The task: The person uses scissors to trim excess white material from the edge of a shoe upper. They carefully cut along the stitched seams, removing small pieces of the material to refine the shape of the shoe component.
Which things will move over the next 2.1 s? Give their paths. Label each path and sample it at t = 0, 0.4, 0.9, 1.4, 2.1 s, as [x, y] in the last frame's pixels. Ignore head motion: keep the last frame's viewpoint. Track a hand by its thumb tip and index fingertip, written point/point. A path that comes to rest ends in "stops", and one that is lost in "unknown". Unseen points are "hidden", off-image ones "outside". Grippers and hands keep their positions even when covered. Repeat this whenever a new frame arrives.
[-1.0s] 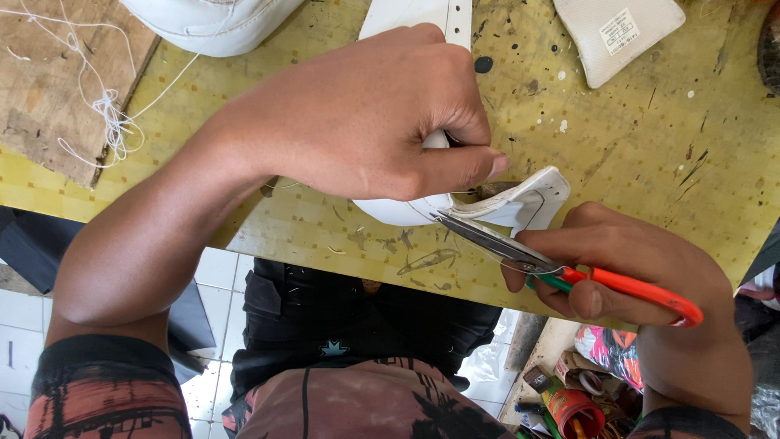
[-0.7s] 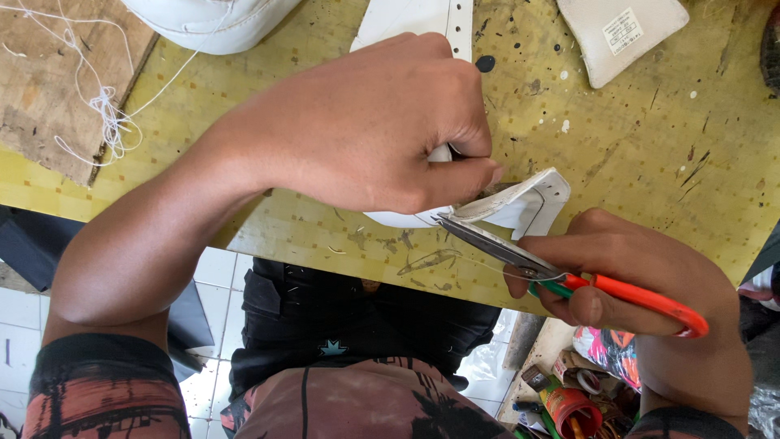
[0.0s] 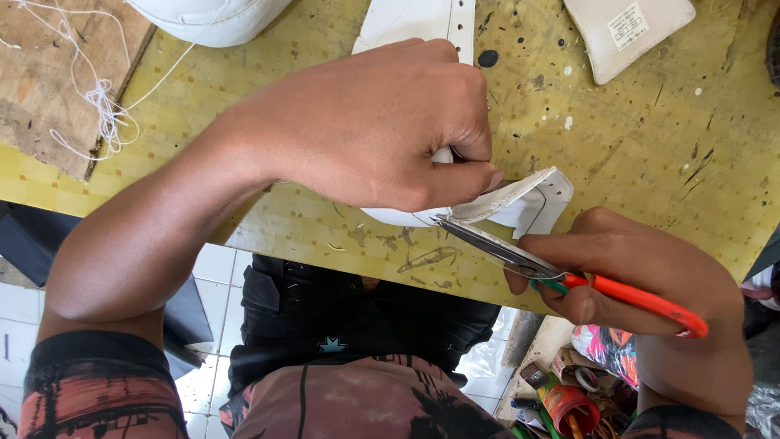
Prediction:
right hand: [567, 297]/[514, 299] [545, 306]/[534, 287] [570, 298]/[516, 304] [573, 292]/[513, 302] [557, 302]/[510, 290]

